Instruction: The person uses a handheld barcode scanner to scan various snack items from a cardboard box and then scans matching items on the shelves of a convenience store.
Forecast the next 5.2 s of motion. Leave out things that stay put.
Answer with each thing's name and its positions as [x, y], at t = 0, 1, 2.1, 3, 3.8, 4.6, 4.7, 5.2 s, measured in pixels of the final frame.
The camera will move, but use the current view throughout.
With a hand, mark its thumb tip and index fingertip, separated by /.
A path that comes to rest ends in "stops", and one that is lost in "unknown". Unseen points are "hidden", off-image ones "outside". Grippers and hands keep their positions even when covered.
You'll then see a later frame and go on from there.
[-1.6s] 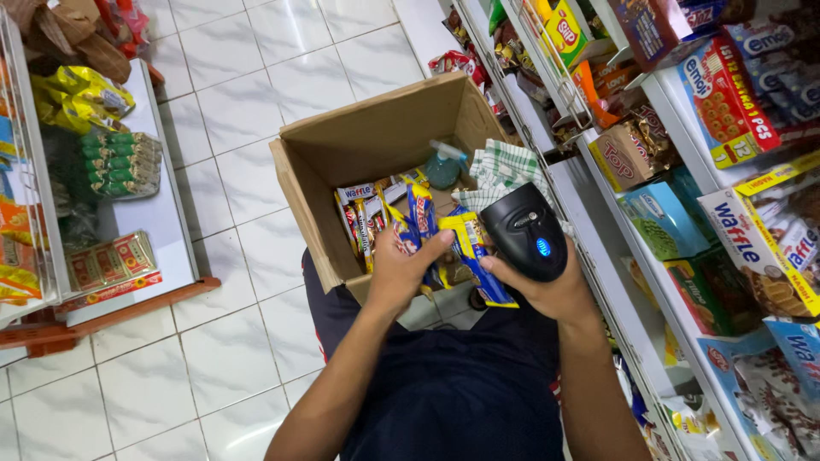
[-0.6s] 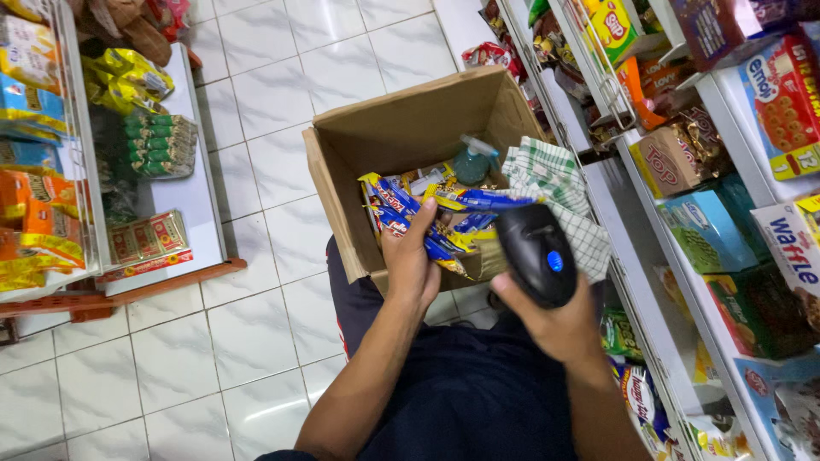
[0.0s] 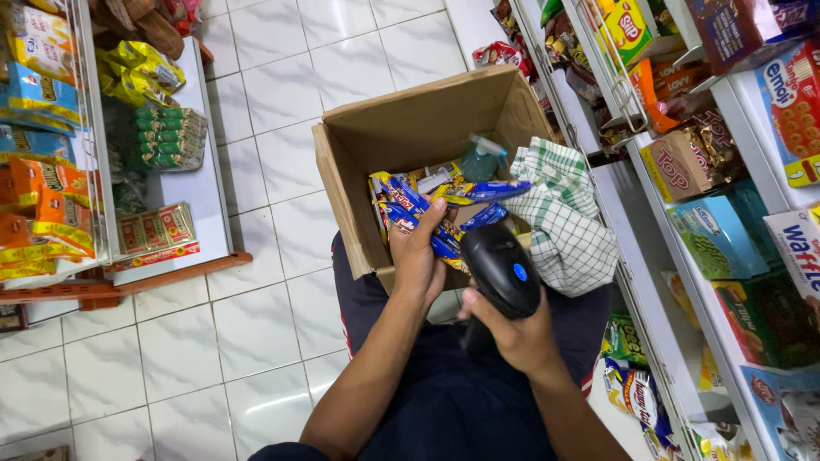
black barcode scanner: [501, 271] [581, 228] [563, 225] [558, 231] [543, 272] [570, 247] [561, 241] [545, 264]
bunch of blue and yellow Blastoz bars: [429, 215] [459, 234] [480, 242] [451, 234] [432, 218] [455, 219] [456, 216] [449, 221]
left hand: [438, 203]/[429, 199] [463, 230]/[472, 213] [484, 245]/[487, 229] [454, 224]/[452, 216] [440, 214]/[438, 214] [474, 228]/[472, 224] [480, 232]/[477, 225] [453, 209]/[468, 193]
right hand: [468, 297]/[475, 277] [528, 251]/[551, 212] [512, 243]/[528, 213] [511, 257]/[523, 232] [509, 286]/[512, 271] [519, 260]/[536, 243] [511, 257]/[526, 239] [501, 274]/[525, 257]

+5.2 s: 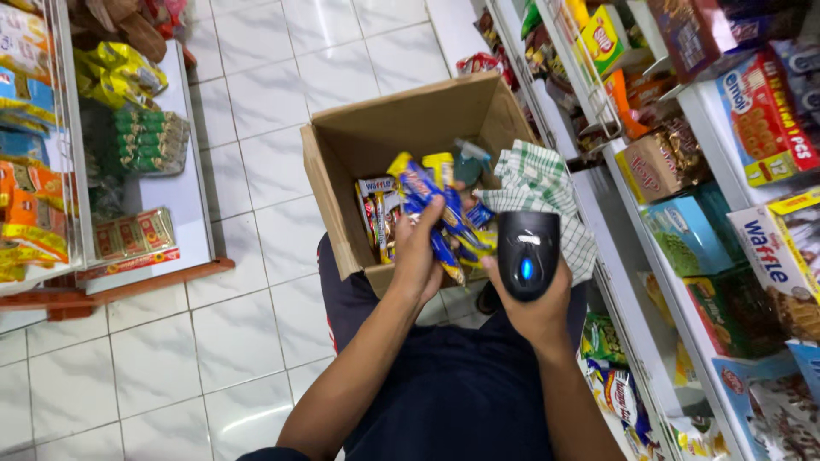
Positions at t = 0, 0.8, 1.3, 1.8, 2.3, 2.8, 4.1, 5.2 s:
black barcode scanner: [528, 252] [599, 236] [605, 230] [516, 280] [569, 227] [597, 216] [563, 237] [591, 229]
green and white checked cloth: [541, 190] [541, 190] [541, 190] [541, 190] [541, 190] [541, 190] [541, 190] [539, 207]
bunch of blue and yellow Blastoz bars: [436, 211] [387, 163] [454, 212] [445, 211] [460, 207] [467, 203] [440, 188] [473, 208]
left hand: [439, 199]/[453, 185] [376, 162]/[387, 139] [479, 233]/[471, 177] [465, 218]/[477, 177] [468, 208]/[449, 168] [481, 202]/[475, 180] [448, 185]/[446, 164] [499, 212]/[499, 192]
right hand: [486, 263]/[509, 246] [548, 243]/[564, 229] [549, 231]/[584, 211] [496, 265]/[514, 243] [515, 246]/[527, 221] [538, 227]/[562, 207] [524, 250]/[543, 237] [533, 240]/[563, 204]

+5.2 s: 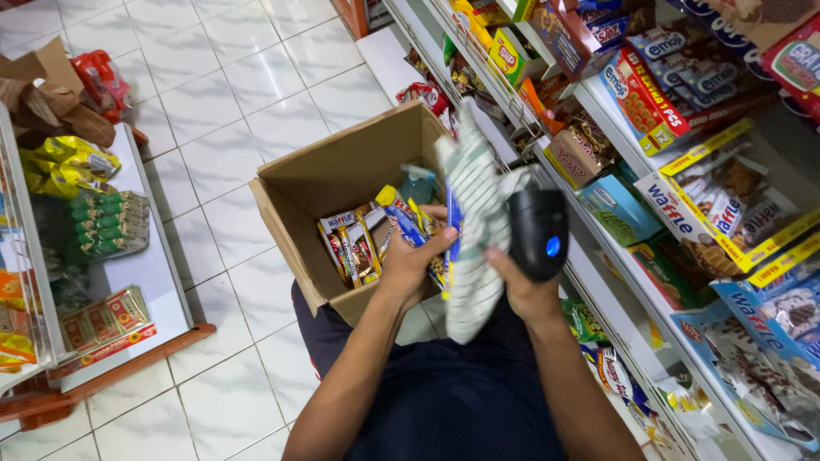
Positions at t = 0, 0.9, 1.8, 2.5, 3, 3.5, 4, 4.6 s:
black barcode scanner: [538, 233] [544, 244] [486, 257] [478, 261] [474, 282] [495, 280] [496, 273] [507, 271]
green and white checked cloth: [477, 224] [492, 265] [433, 288] [431, 273] [423, 287] [454, 286] [468, 231] [475, 230]
bunch of blue and yellow Blastoz bars: [429, 233] [443, 246] [399, 269] [410, 237] [400, 238] [410, 228] [440, 226] [442, 220]
left hand: [454, 233]/[450, 215] [469, 262]/[455, 234] [408, 273]/[402, 250] [404, 248]/[413, 257] [412, 245]/[412, 240] [430, 225]/[433, 207] [413, 228]/[455, 213] [453, 245]/[458, 227]
right hand: [489, 253]/[509, 215] [506, 268]/[512, 228] [444, 299]/[450, 259] [432, 276]/[448, 266] [433, 297]/[451, 282] [461, 303]/[489, 275] [462, 283]/[486, 257] [464, 275]/[489, 256]

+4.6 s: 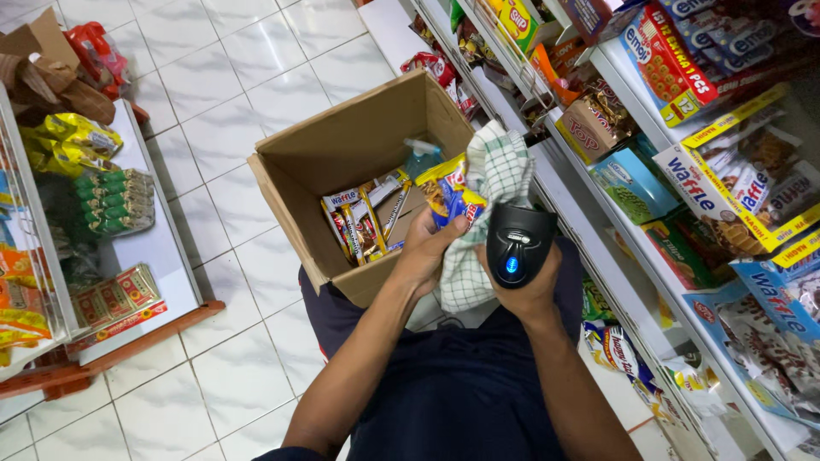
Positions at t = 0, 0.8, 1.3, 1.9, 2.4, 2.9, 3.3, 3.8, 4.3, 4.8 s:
black barcode scanner: [519, 243] [532, 216] [533, 216] [671, 275] [803, 369] outside outside outside outside outside
green and white checked cloth: [484, 205] [507, 178] [487, 207] [470, 196] stops
bunch of blue and yellow Blastoz bars: [451, 195] [363, 226] [425, 233] [572, 257] [644, 322] outside outside outside outside outside
blue and yellow Blastoz bar: hidden hidden hidden hidden [714, 327] outside outside outside stops
left hand: [463, 220]/[467, 202] [342, 214]/[355, 200] [420, 218]/[434, 209] [586, 291]/[576, 248] [602, 318]/[656, 294] outside outside outside outside outside
right hand: [475, 250]/[500, 229] [508, 227]/[537, 198] [505, 230]/[541, 194] [600, 275]/[633, 250] [702, 341]/[740, 322] outside outside outside outside outside

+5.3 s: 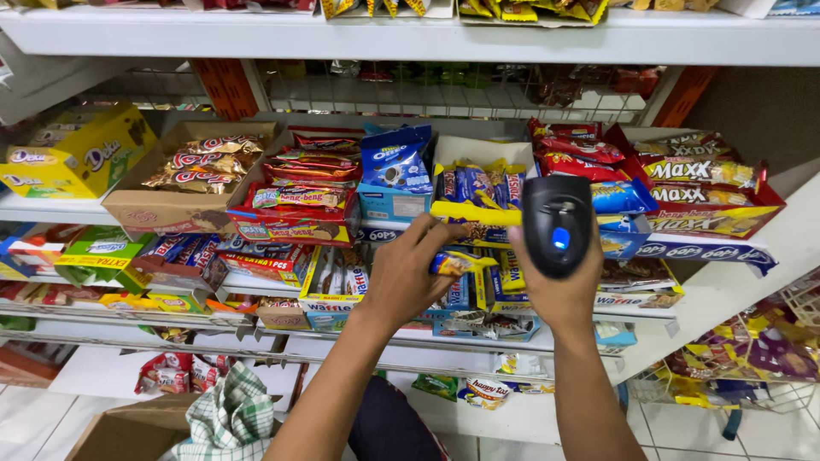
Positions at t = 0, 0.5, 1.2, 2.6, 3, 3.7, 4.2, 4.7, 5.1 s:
black barcode scanner: [557, 224] [600, 278] [539, 244] [105, 452] outside outside outside outside outside
bunch of blue and yellow Blastoz bars: [461, 262] [517, 239] [486, 188] hidden hidden hidden hidden hidden hidden
left hand: [465, 269]/[467, 224] [503, 246]/[536, 225] [484, 215]/[469, 208] outside outside outside outside outside outside
right hand: [513, 232]/[541, 214] [534, 279]/[563, 245] [500, 252]/[522, 235] outside/[99, 459] outside outside outside outside outside

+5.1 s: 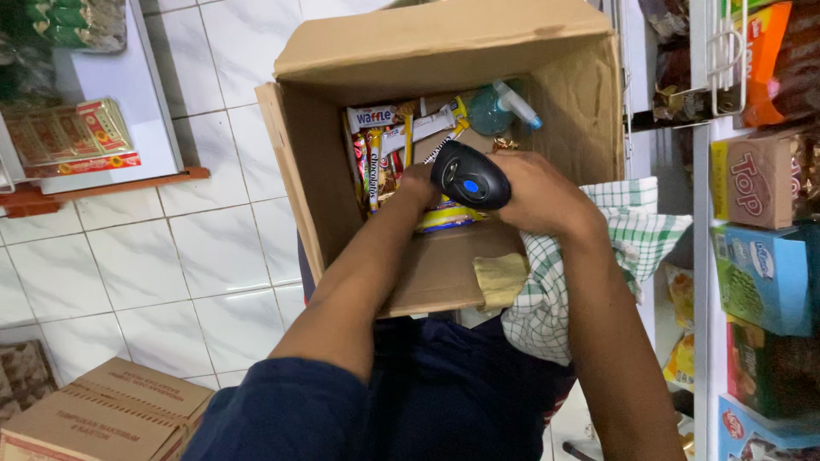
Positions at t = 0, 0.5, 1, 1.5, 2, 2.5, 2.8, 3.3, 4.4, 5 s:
black barcode scanner: [469, 175] [472, 178] [489, 169] [623, 163] [653, 282] [575, 303] [622, 281] [626, 285] [619, 348] [630, 344]
green and white checked cloth: [587, 252] [587, 252] [587, 252] [587, 252] [551, 218] [566, 204] [555, 228] [554, 254] [580, 254] [580, 254]
pair of blue and yellow Blastoz bars: [448, 215] [449, 217] [444, 193] [482, 215] [475, 352] [483, 322] [467, 309] [475, 334] [463, 343] [475, 341]
left hand: [436, 191]/[436, 186] [455, 200]/[457, 188] [457, 170]/[456, 160] [507, 143]/[510, 128] [478, 265]/[488, 245] [487, 246]/[496, 223] [462, 236]/[472, 217] [474, 258]/[487, 234] [428, 241]/[432, 227] [491, 297]/[496, 258]
right hand: [487, 197]/[477, 177] [482, 203]/[476, 181] [480, 207]/[488, 173] [553, 212]/[578, 178] [584, 284]/[613, 250] [537, 303]/[615, 287] [581, 294]/[632, 278] [584, 289]/[637, 276] [536, 357]/[574, 331] [557, 344]/[582, 319]

